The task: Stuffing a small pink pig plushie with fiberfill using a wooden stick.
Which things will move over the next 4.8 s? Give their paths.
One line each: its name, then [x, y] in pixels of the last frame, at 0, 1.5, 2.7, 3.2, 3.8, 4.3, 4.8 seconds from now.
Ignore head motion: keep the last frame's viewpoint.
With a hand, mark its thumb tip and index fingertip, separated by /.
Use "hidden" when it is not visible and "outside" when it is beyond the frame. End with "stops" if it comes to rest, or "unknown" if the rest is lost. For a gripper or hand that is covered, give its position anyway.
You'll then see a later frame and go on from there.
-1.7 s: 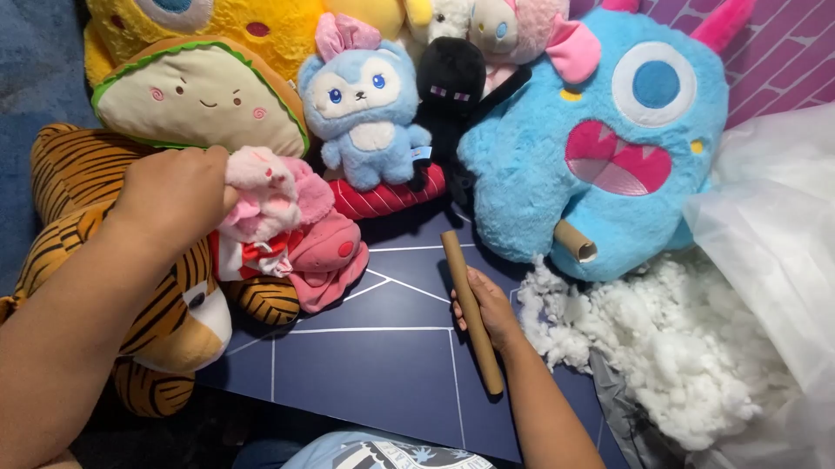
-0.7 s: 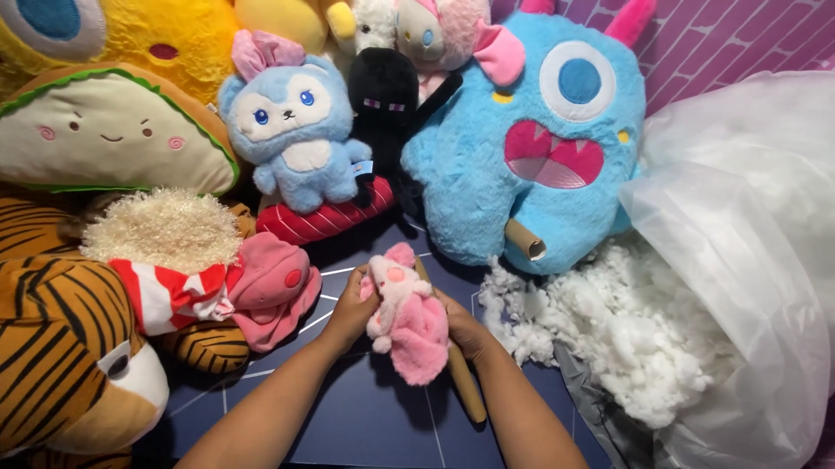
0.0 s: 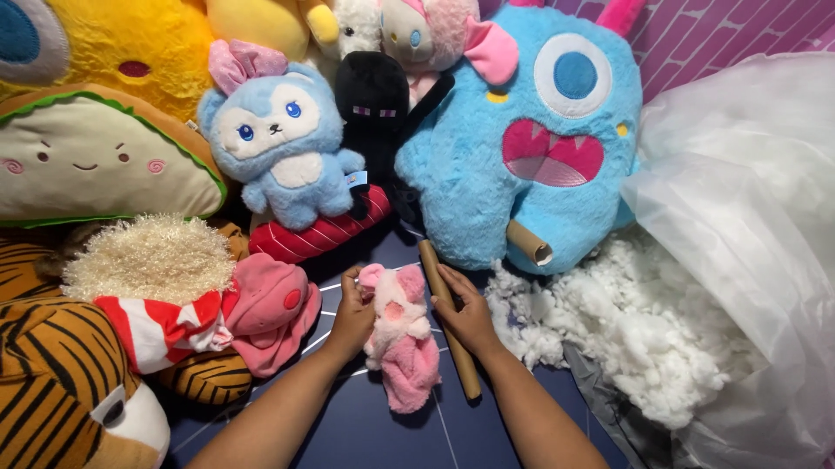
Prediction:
small pink pig plushie: [401, 335] [402, 299] [407, 325] [408, 315] [409, 316] [401, 360] [401, 341]
left hand: [386, 294]/[365, 274] [372, 296]/[371, 282] [387, 326]/[394, 297] [387, 320]/[393, 288] [368, 296]/[381, 305] [386, 319]/[395, 307] [382, 301]/[378, 295]
right hand: [430, 302]/[437, 268] [415, 338]/[411, 309] [421, 322]/[456, 264] [426, 329]/[482, 259] [461, 294]/[488, 262] [426, 315]/[426, 282] [446, 298]/[448, 270]

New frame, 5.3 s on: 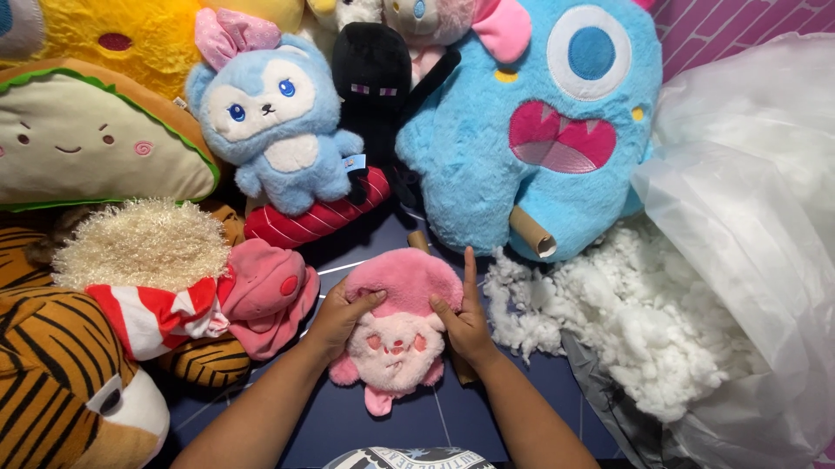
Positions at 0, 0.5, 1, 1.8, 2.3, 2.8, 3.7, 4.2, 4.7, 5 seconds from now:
small pink pig plushie: [397, 328] [397, 333] [385, 327] [392, 333] [393, 332] [391, 331] [394, 336] [383, 342] [382, 344] [390, 335]
white fiberfill clump: [509, 292] [509, 292] [509, 292] [508, 289] [490, 285] [490, 294] [463, 302] [438, 319] [429, 313] [433, 298]
left hand: [382, 297]/[377, 277] [367, 280]/[372, 273] [351, 275]/[363, 273] [355, 275]/[372, 274] [354, 275]/[372, 275] [352, 276]/[371, 273] [359, 280]/[380, 279] [355, 281]/[376, 282] [351, 283]/[372, 280] [384, 306]/[389, 295]
right hand: [432, 299]/[471, 249] [434, 293]/[453, 257] [425, 301]/[429, 272] [504, 260]/[512, 264] [470, 277]/[480, 268] [466, 306]/[468, 276] [474, 279]/[480, 285] [440, 324]/[425, 302] [433, 319]/[409, 290] [435, 307]/[426, 279]

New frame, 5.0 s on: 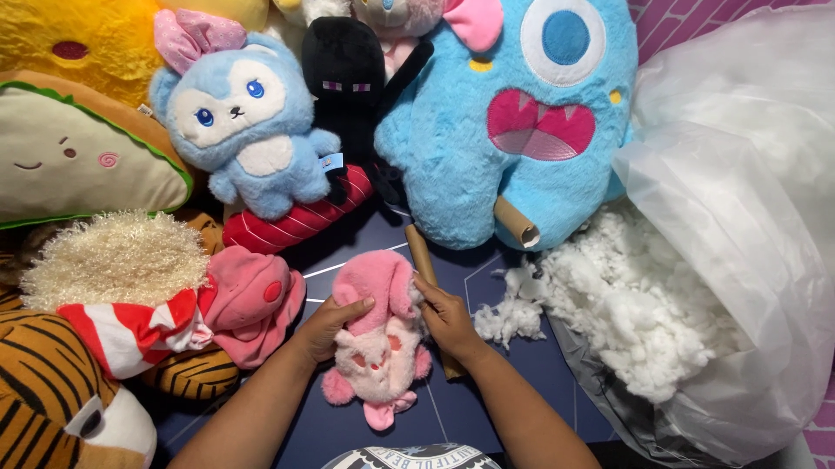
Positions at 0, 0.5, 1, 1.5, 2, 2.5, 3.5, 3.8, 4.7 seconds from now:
small pink pig plushie: [377, 336] [381, 342] [383, 350] [382, 340] [380, 340] [372, 361] [366, 338] [367, 352] [394, 328]
left hand: [370, 307]/[375, 295] [371, 304]/[383, 304] [370, 297]/[383, 302] [352, 290]/[370, 292] [355, 304]/[362, 296] [385, 301]/[390, 292] [355, 279]/[351, 267] [371, 295]/[370, 280] [391, 332]/[384, 317]
right hand: [421, 305]/[410, 278] [414, 297]/[413, 293] [400, 322]/[405, 332] [408, 304]/[404, 293] [415, 294]/[407, 281] [384, 339]/[399, 347] [379, 330]/[390, 316] [378, 362]/[382, 348] [396, 322]/[397, 293]

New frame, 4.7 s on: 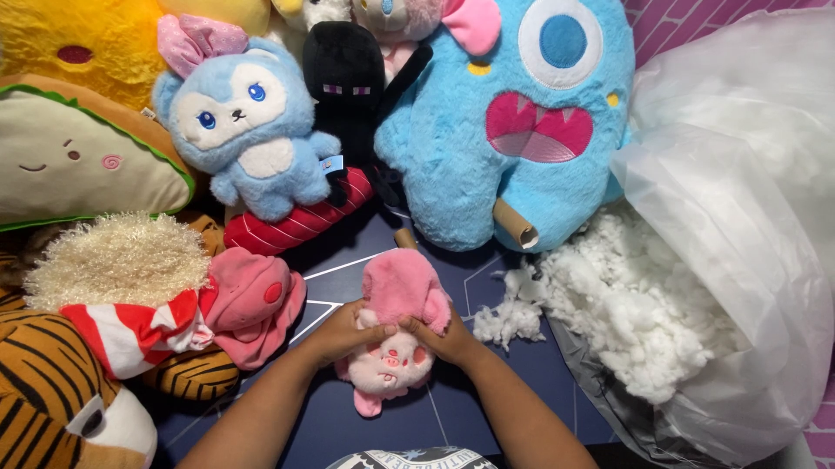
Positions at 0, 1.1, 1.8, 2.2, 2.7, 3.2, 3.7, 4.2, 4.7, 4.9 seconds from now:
white fiberfill clump: [509, 315] [501, 318] [461, 291] [429, 313] [424, 306] [442, 323] [432, 307] [435, 305] [460, 310] [458, 310]
left hand: [392, 334]/[385, 319] [366, 314]/[367, 299] [365, 313]/[366, 297] [377, 321]/[377, 298] [383, 331]/[383, 305] [380, 315]/[380, 300] [381, 318]/[380, 306] [382, 319]/[382, 307] [382, 318]/[384, 306] [375, 303]/[381, 310]
right hand: [397, 324]/[398, 295] [484, 349]/[486, 275] [465, 279]/[465, 277] [426, 304]/[425, 291] [399, 331]/[412, 317] [457, 304]/[442, 289] [416, 313]/[428, 280] [424, 295]/[428, 289] [391, 327]/[410, 315] [408, 313]/[404, 328]

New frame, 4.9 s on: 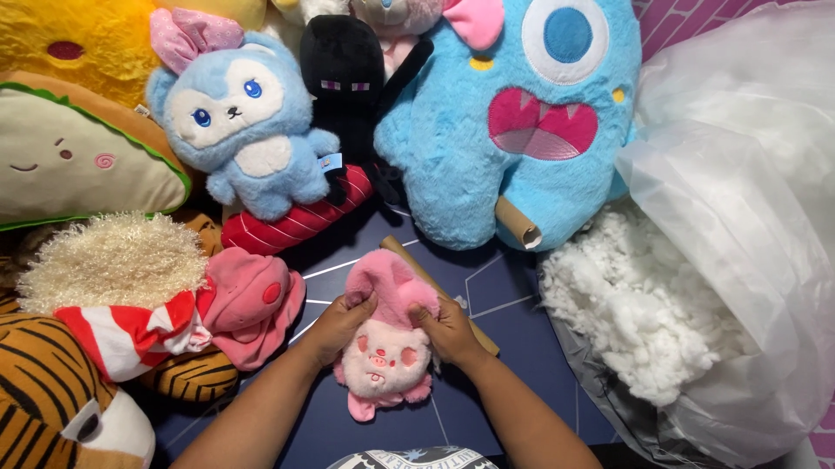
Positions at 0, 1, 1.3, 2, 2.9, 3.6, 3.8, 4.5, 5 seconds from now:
small pink pig plushie: [386, 332] [379, 315] [386, 322] [384, 330] [378, 331] [389, 363] [380, 365] [383, 333] [377, 354]
white fiberfill clump: [459, 306] [439, 311] [439, 311] [420, 282] hidden hidden hidden hidden hidden
left hand: [375, 299]/[381, 306] [347, 273]/[357, 286] [359, 282]/[367, 295] [363, 292]/[371, 298] [354, 288]/[366, 293] [360, 301]/[383, 283] [368, 301]/[376, 300] [341, 272]/[355, 256] [362, 283]/[376, 271]
right hand: [408, 310]/[405, 325] [434, 344]/[428, 280] [441, 302]/[434, 288] [392, 327]/[401, 315] [392, 335]/[400, 322] [403, 331]/[407, 331] [389, 363]/[392, 333] [390, 317]/[412, 271] [375, 354]/[385, 338]

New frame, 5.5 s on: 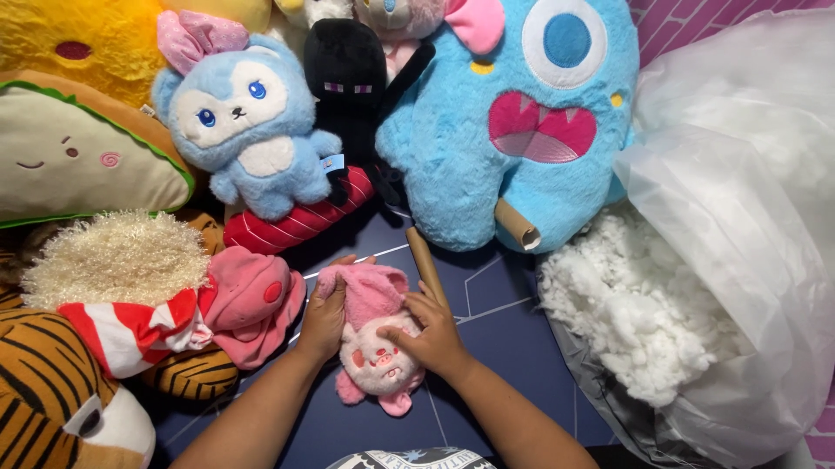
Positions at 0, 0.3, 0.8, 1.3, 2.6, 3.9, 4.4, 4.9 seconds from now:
small pink pig plushie: [377, 335] [373, 357] [378, 349] [377, 343] [393, 319] [367, 276] [395, 305] [386, 338]
left hand: [340, 274]/[353, 258] [353, 284]/[366, 271] [351, 281]/[367, 271] [339, 278]/[357, 265] [382, 307]/[380, 290] [340, 282]/[334, 271] [379, 317]/[376, 290] [382, 316]/[386, 310]
right hand: [379, 334]/[394, 310] [376, 355]/[398, 351] [372, 369]/[383, 340] [369, 351]/[385, 305] [386, 351]/[395, 298] [414, 299]/[412, 280] [412, 313]/[418, 276] [396, 386]/[392, 320]

